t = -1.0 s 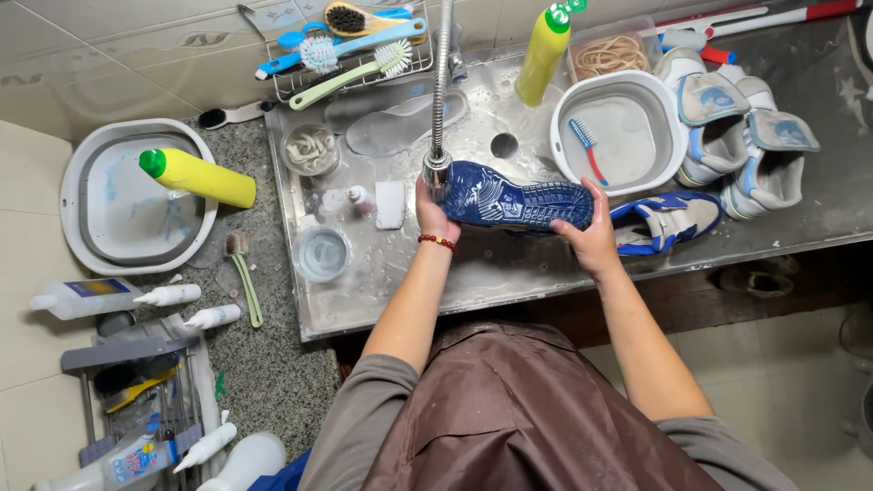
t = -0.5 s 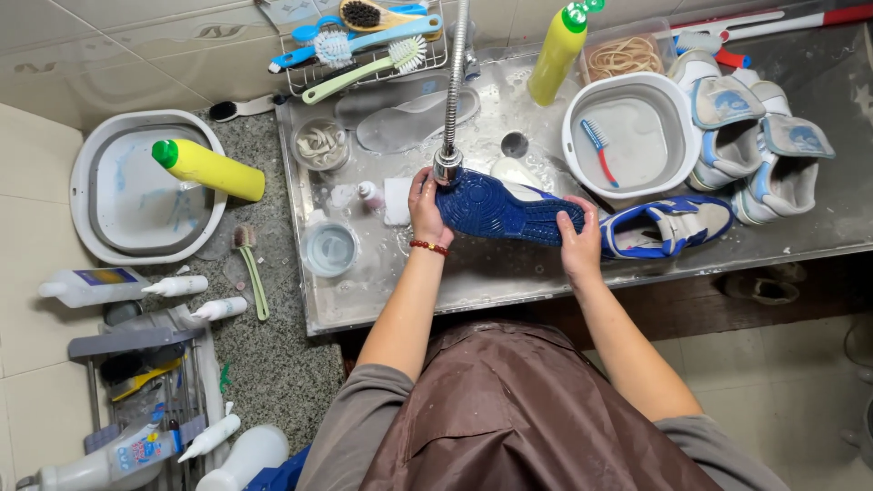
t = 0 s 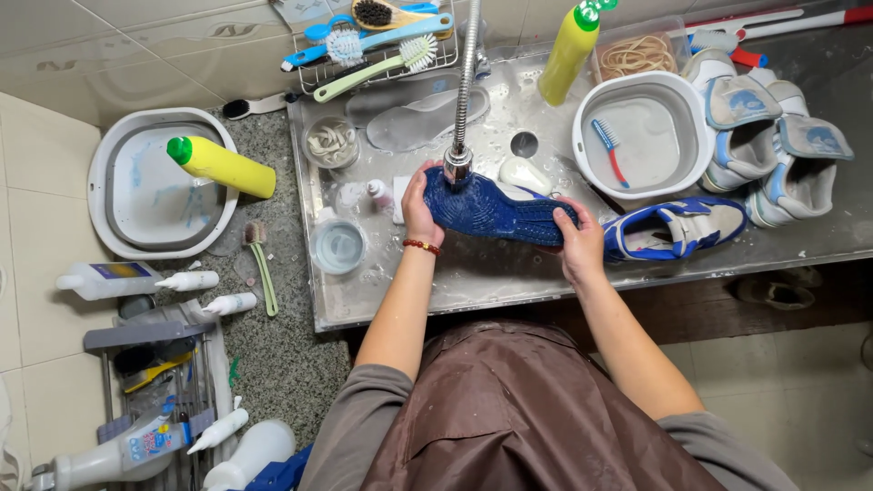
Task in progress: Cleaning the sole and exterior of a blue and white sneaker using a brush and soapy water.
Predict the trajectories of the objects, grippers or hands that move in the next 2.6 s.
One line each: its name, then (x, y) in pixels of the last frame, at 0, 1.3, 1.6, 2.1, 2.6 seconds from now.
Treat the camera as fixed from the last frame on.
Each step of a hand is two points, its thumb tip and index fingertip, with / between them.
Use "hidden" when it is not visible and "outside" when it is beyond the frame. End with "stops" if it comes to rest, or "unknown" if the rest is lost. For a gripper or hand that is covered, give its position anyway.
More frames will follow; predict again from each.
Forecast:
sneaker with dark blue sole: (499, 210) (441, 204) (431, 213) (403, 210) (456, 206)
left hand: (422, 175)/(430, 158) (408, 190)/(389, 181) (404, 199)/(392, 196) (341, 208)/(333, 196) (374, 196)/(387, 189)
right hand: (555, 211)/(554, 201) (497, 171)/(489, 190) (477, 173)/(470, 189) (470, 166)/(464, 185) (516, 159)/(506, 167)

